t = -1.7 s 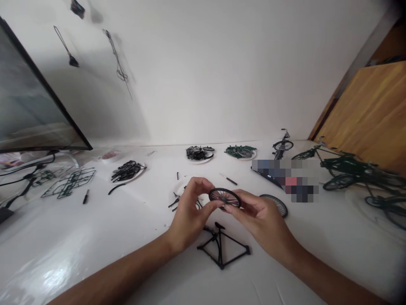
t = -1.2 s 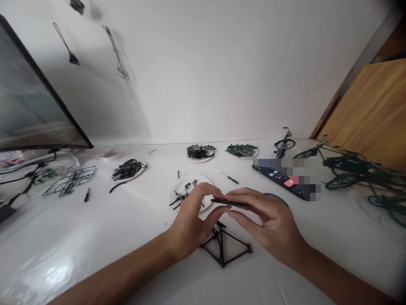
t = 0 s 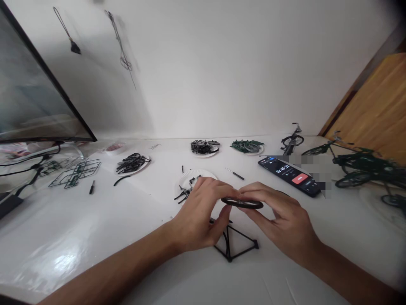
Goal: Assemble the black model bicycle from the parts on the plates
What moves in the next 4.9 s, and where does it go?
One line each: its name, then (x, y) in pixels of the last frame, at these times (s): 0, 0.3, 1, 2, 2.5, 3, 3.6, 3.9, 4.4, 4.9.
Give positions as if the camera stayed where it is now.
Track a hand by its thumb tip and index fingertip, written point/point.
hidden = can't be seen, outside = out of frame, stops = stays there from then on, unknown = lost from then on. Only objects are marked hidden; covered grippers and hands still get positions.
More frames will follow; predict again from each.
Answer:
black spoked model wheel: (242, 202) (244, 203) (239, 194) (238, 201) (235, 214) (210, 233) (208, 247) (207, 248) (204, 245) (165, 232)
black model bicycle frame: (230, 241) (230, 241) (230, 241) (230, 241) (230, 241) (230, 241) (231, 239) (230, 240) (227, 241) (230, 231)
left hand: (226, 207)/(242, 198) (229, 210)/(242, 199) (176, 158)/(178, 151) (205, 179)/(207, 172) (247, 241)/(254, 197) (221, 255)/(221, 214) (217, 287)/(215, 232) (198, 267)/(207, 235) (201, 267)/(207, 240) (162, 242)/(175, 235)
right hand: (242, 205)/(239, 201) (243, 205)/(240, 204) (239, 192)/(238, 198) (238, 196)/(234, 186) (232, 204)/(230, 189) (239, 198)/(233, 196) (230, 213)/(233, 224) (231, 228)/(224, 223) (230, 227)/(221, 221) (232, 218)/(224, 215)

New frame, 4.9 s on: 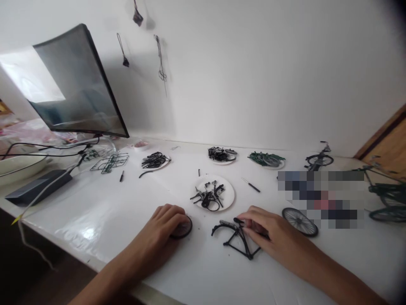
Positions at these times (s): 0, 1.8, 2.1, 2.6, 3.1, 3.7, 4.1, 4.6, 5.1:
black spoked model wheel: (181, 226) (173, 211) stops
tangle of small black bicycle parts: (209, 195) (208, 192) (208, 188) (210, 184) (208, 187) (214, 189) (218, 189) (204, 186) (201, 186)
left hand: (178, 234)/(191, 230) (207, 204)/(211, 194) (200, 184)/(204, 184) (205, 190)/(212, 189) (204, 190)/(210, 184) (203, 188)/(217, 185) (214, 186)/(224, 182) (209, 177)/(210, 178) (195, 171)/(197, 172)

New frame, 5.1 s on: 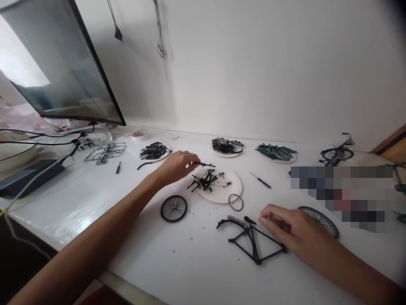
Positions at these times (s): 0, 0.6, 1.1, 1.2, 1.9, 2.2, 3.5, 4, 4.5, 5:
thin black ring (model chain): (235, 202) (235, 202) (253, 207) (254, 207) (256, 212) (256, 212) (265, 202) (269, 203) (266, 197) (263, 196)
black model crank with pedals: (204, 164) hidden hidden hidden hidden hidden (199, 174) (201, 164) (222, 180) (233, 185)
tangle of small black bicycle parts: (205, 180) (214, 184) (216, 185) (216, 185) (216, 191) (220, 194) stops
left hand: (198, 164)/(200, 164) (196, 176)/(211, 177) (203, 189)/(217, 181) (203, 189)/(219, 182) (204, 181)/(218, 185) (198, 172)/(209, 173) (195, 173)/(201, 170) (194, 170)/(201, 163) (219, 186)/(222, 184) (226, 187)/(233, 186)
right hand: (261, 218)/(267, 231) (261, 218)/(266, 230) (262, 215)/(261, 220) (261, 214)/(258, 214) (262, 220)/(268, 227) (262, 220)/(267, 226) (271, 211)/(275, 214) (276, 210)/(279, 213) (277, 199)/(277, 204) (269, 196)/(270, 201)

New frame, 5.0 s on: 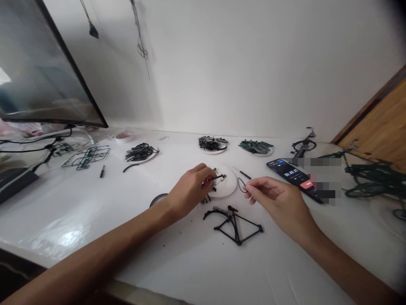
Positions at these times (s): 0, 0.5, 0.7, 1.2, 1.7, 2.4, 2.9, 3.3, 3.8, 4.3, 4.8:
thin black ring (model chain): (242, 185) (237, 190) (239, 191) (238, 199) (225, 196) (233, 201) (232, 197) (229, 194) hidden hidden hidden
black model crank with pedals: (217, 178) (233, 188) (236, 186) (238, 186) (236, 191) (234, 195) (238, 192) (237, 193) (233, 200) (227, 202) (223, 223)
small black screwdriver: (245, 175) (245, 175) (245, 175) (245, 175) (245, 175) (245, 175) (245, 175) (245, 175) (245, 175) (245, 173) (255, 181)
left hand: (211, 181)/(217, 179) (227, 191)/(232, 190) (229, 192)/(234, 191) (233, 207)/(238, 182) (243, 204)/(240, 199) (243, 207)/(242, 192) (228, 184)/(240, 187) (221, 192)/(234, 192) (229, 205)/(215, 212) (223, 212)/(206, 218) (219, 224)/(206, 229)
right hand: (246, 184)/(248, 188) (247, 194)/(246, 191) (244, 193)/(244, 189) (244, 197)/(244, 200) (244, 203)/(241, 206) (242, 210)/(242, 216) (247, 204)/(249, 208) (246, 203)/(247, 206) (244, 215)/(240, 210) (247, 175)/(244, 172) (261, 175)/(261, 173)

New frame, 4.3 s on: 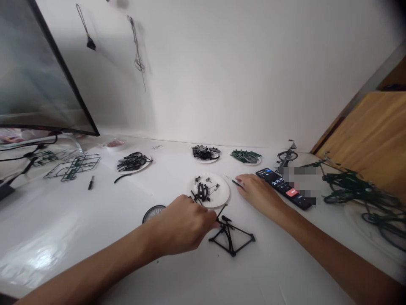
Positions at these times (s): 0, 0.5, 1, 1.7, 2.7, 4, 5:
black model crank with pedals: (221, 213) (218, 234) hidden hidden hidden hidden hidden
small black screwdriver: (237, 183) (246, 191) (246, 222) (238, 238) (236, 242) (237, 243) (231, 247)
left hand: (217, 224)/(201, 230) (214, 236)/(201, 242) (209, 235)/(202, 242) (212, 236)/(200, 246) (207, 236)/(200, 247) (213, 239)/(201, 248) (210, 240)/(201, 248)
right hand: (239, 185)/(236, 182) (252, 186)/(251, 183) (254, 211)/(259, 211) (243, 232)/(251, 233) (245, 241)/(249, 241) (244, 244)/(246, 244) (241, 249)/(235, 252)

